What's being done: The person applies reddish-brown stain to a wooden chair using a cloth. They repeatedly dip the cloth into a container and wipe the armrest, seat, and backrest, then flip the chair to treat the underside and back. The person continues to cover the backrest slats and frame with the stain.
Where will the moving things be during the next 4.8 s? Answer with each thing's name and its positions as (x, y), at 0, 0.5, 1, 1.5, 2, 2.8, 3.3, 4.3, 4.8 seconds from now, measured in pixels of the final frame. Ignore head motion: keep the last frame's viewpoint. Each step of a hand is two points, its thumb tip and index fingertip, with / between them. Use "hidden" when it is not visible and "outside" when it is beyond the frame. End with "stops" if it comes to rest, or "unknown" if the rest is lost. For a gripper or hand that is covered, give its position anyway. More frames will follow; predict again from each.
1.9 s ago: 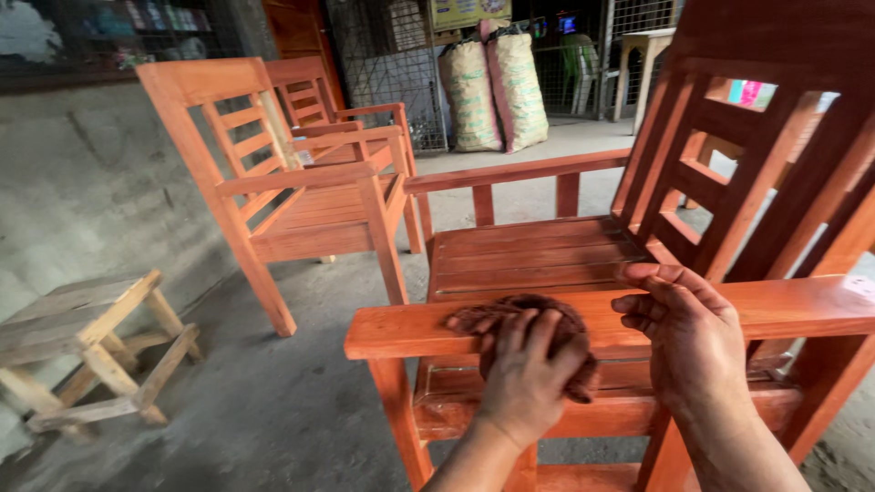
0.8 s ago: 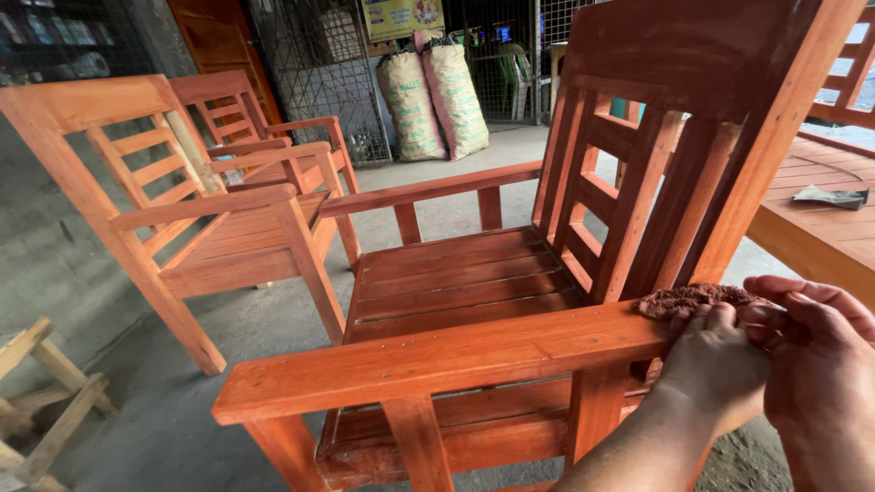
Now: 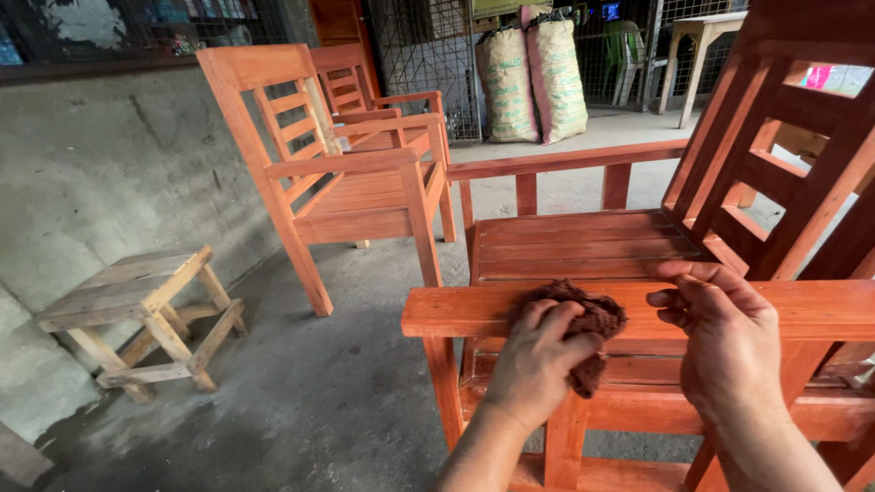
stain-soaked brown cloth: (577, 321) (472, 321) (403, 329) (407, 320) (413, 344) (529, 405) (523, 423) (491, 436) (509, 447)
left hand: (592, 356)/(598, 347) (461, 358)/(492, 335) (413, 336)/(404, 307) (406, 303)/(400, 295) (411, 338)/(393, 323) (545, 412)/(516, 379) (525, 418)/(510, 393) (502, 456)/(481, 432) (534, 477)/(516, 435)
right hand: (691, 276)/(678, 270) (648, 280)/(632, 277) (640, 281)/(625, 279) (632, 286)/(617, 287) (635, 295)/(621, 293) (684, 309)/(667, 308) (668, 315)/(651, 313) (609, 362)/(591, 363) (621, 368)/(604, 369)

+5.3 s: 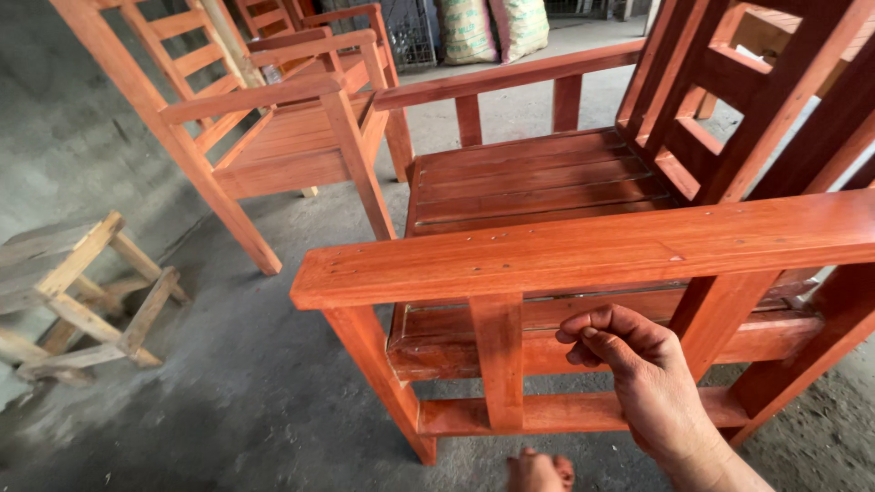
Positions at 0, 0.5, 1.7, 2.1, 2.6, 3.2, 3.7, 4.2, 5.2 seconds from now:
stain-soaked brown cloth: (561, 471) (531, 411) (615, 438) outside outside outside outside outside outside
left hand: (563, 459)/(557, 451) (518, 430)/(537, 400) (666, 463)/(667, 449) outside outside outside outside outside outside
right hand: (592, 327)/(572, 327) (686, 330)/(663, 328) (858, 372)/(829, 364) outside outside outside outside outside outside

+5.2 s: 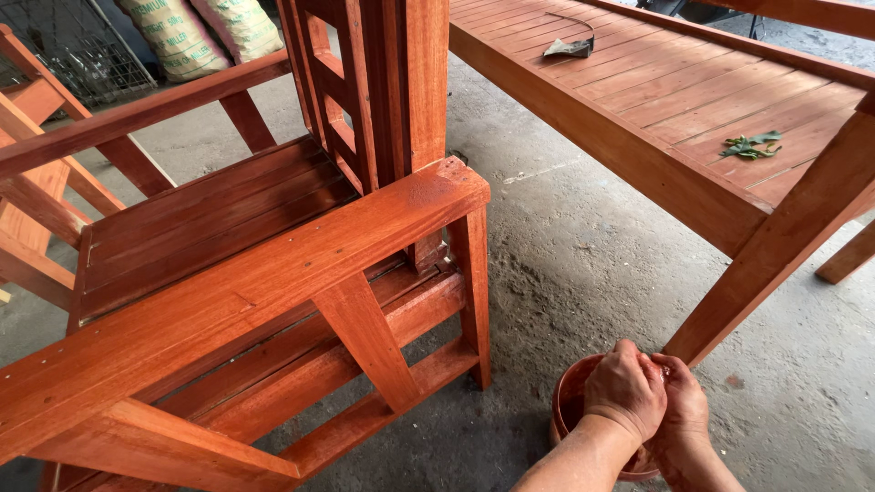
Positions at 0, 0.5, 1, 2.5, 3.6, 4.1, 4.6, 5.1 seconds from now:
stain-soaked brown cloth: (659, 372) (596, 331) (359, 392) outside outside outside outside outside
left hand: (648, 355)/(636, 361) (599, 314)/(559, 300) (359, 377)/(332, 369) (163, 488)/(100, 484) outside outside outside outside
right hand: (665, 354)/(649, 351) (628, 314)/(591, 316) (374, 400)/(372, 365) (270, 438)/(267, 433) outside outside outside outside

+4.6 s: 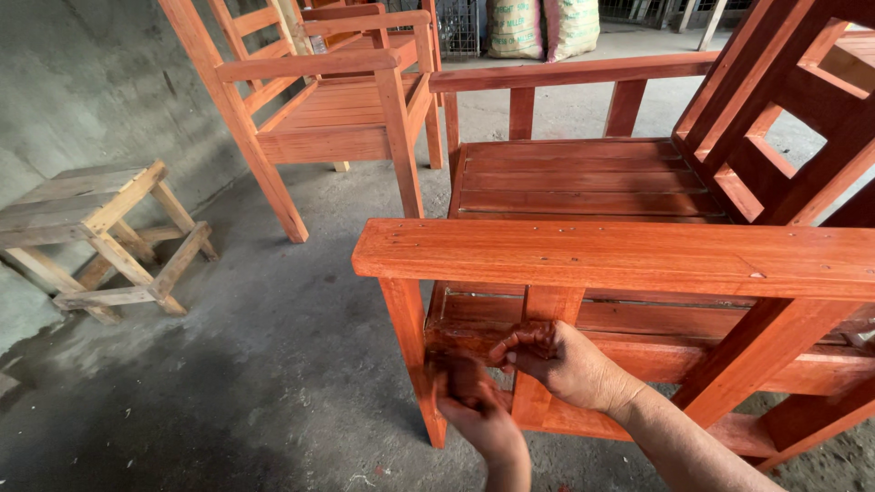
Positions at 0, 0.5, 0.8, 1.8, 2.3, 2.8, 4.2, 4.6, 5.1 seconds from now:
stain-soaked brown cloth: (462, 380) (483, 371) (464, 359) (489, 372) (495, 379) (494, 372) (452, 396) (484, 406) (502, 421)
left hand: (477, 368)/(444, 355) (493, 355)/(460, 330) (494, 351)/(452, 329) (466, 361)/(466, 342) (479, 367)/(471, 345) (512, 390)/(489, 341) (467, 418)/(469, 379) (480, 393)/(472, 387) (466, 405)/(477, 397)
right hand: (511, 358)/(496, 359) (512, 362)/(497, 361) (508, 367)/(495, 365) (513, 370)/(500, 365) (525, 359)/(515, 359) (526, 363)/(514, 361) (518, 373)/(505, 372) (527, 372)/(516, 370) (550, 377)/(537, 376)

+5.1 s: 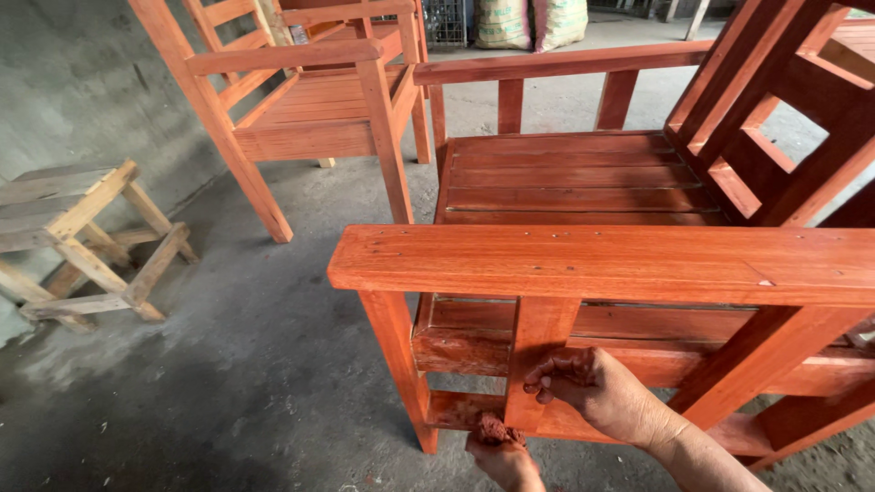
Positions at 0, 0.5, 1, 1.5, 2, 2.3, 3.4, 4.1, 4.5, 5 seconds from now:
stain-soaked brown cloth: (494, 430) (526, 438) (489, 407) (495, 373) (642, 294) (841, 270) (788, 274) (335, 220) (336, 215) (486, 231)
left hand: (456, 415)/(468, 405) (493, 405)/(531, 400) (468, 381)/(491, 382) (467, 340)/(476, 321) (662, 351)/(668, 287) (869, 313)/outside (762, 266)/(809, 255) (354, 222)/(352, 220) (354, 226)/(344, 259) (541, 245)/(497, 241)
right hand: (543, 387)/(530, 386) (549, 391)/(537, 389) (550, 400)/(538, 398) (618, 350)/(598, 340) (808, 319)/(791, 308) outside (866, 284)/(847, 280) (597, 275)/(580, 265) (585, 280)/(568, 269) (686, 274)/(668, 262)

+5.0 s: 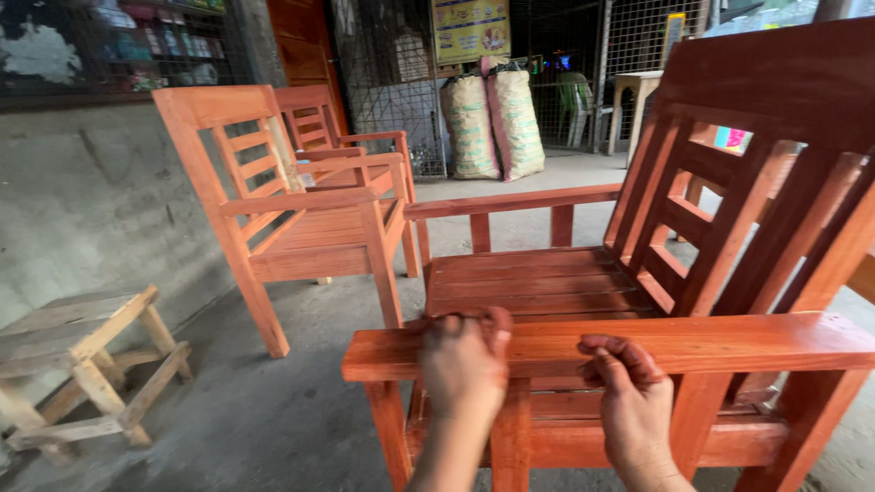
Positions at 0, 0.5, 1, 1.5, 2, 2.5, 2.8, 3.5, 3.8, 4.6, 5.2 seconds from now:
stain-soaked brown cloth: (462, 328) (793, 335) outside outside outside hidden hidden hidden hidden hidden hidden
red-stained wooden armchair: (540, 303) (540, 303) (540, 303) (540, 303) (540, 303) (540, 303) (540, 303) (540, 303) (540, 303) (521, 293) (501, 287)
left hand: (502, 336)/(471, 336) (813, 357)/(781, 329) outside outside outside outside (702, 460)/(659, 412) (432, 412)/(425, 405) (347, 410)/(372, 365) (313, 306)/(314, 303) (300, 259)/(303, 256)
right hand: (602, 351)/(589, 343) outside outside outside outside outside (871, 378)/outside (728, 394)/(743, 386) (713, 411)/(719, 387) (584, 408)/(617, 358) (462, 384)/(515, 347)

